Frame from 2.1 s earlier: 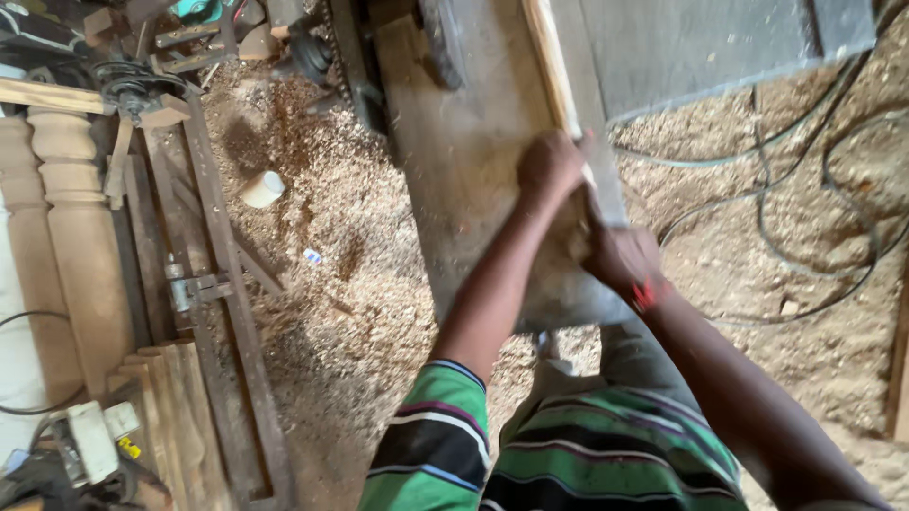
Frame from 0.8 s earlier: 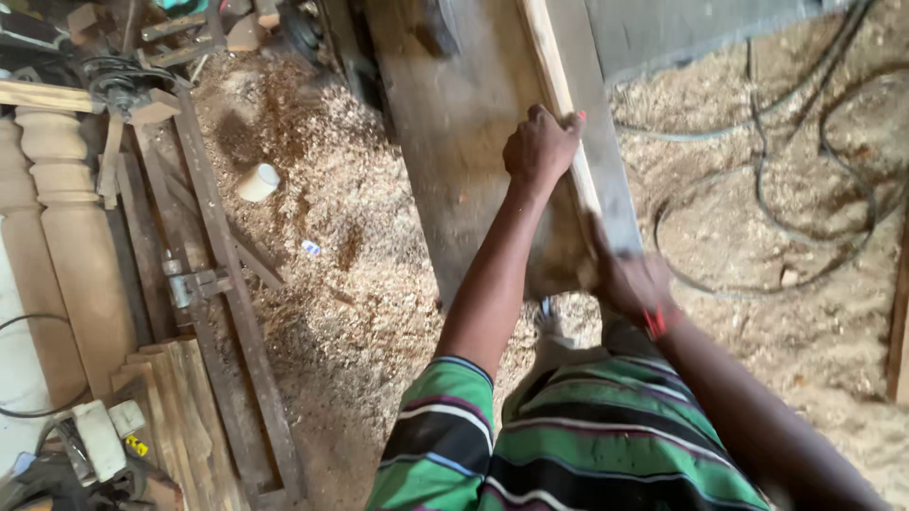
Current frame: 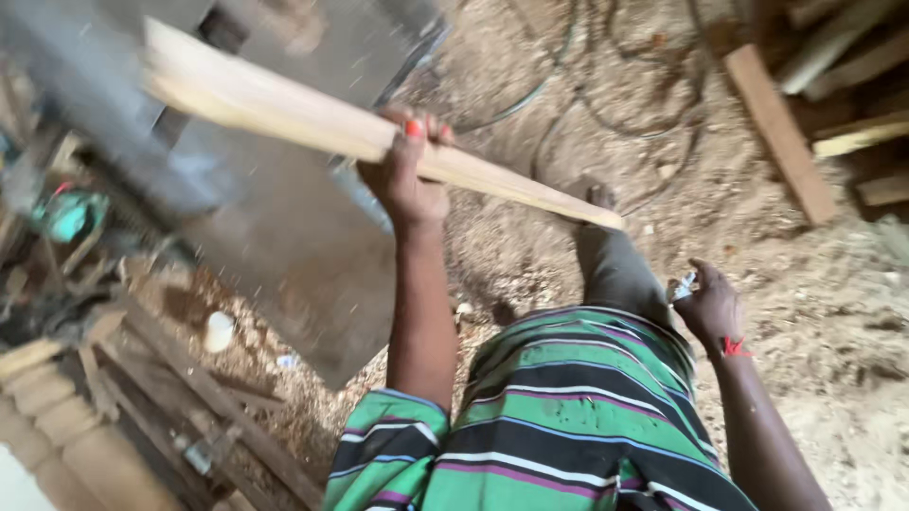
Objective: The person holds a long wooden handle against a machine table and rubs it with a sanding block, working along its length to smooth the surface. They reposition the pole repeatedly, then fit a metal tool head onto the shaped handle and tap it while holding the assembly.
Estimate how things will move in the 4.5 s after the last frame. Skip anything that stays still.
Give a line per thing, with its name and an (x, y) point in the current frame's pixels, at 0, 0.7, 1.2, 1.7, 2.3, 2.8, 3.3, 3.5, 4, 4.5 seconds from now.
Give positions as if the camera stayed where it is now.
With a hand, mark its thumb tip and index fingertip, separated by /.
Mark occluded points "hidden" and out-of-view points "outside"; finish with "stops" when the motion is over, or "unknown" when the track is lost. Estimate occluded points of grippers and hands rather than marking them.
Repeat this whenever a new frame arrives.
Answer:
long wooden handle: (391, 145) (688, 26) outside outside outside outside outside outside outside outside
left hand: (427, 134)/(422, 120) outside outside outside outside outside outside outside outside outside
right hand: (673, 281)/(692, 256) (666, 67)/(645, 74) outside outside outside outside outside outside outside outside

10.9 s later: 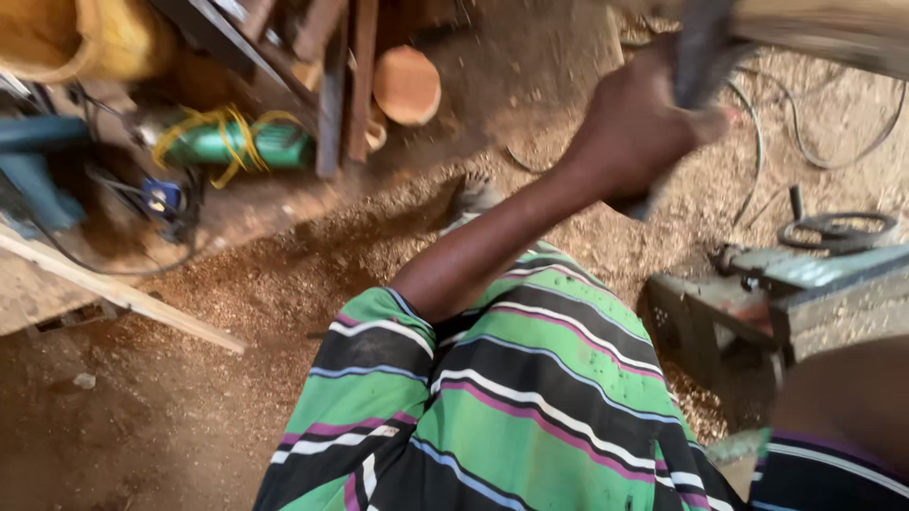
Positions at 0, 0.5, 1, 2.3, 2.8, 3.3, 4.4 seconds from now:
long wooden handle: hidden hidden (803, 69) (791, 491) (755, 445) (745, 446) (876, 417)
metal axe head: (690, 78) (569, 14) (546, 12) (595, 124) stops
left hand: (717, 124)/(688, 77) (602, 68)/(580, 28) (554, 72)/(546, 30) outside/(815, 492) (733, 487)/(729, 476) (695, 490)/(669, 471) (742, 419)/(708, 404)

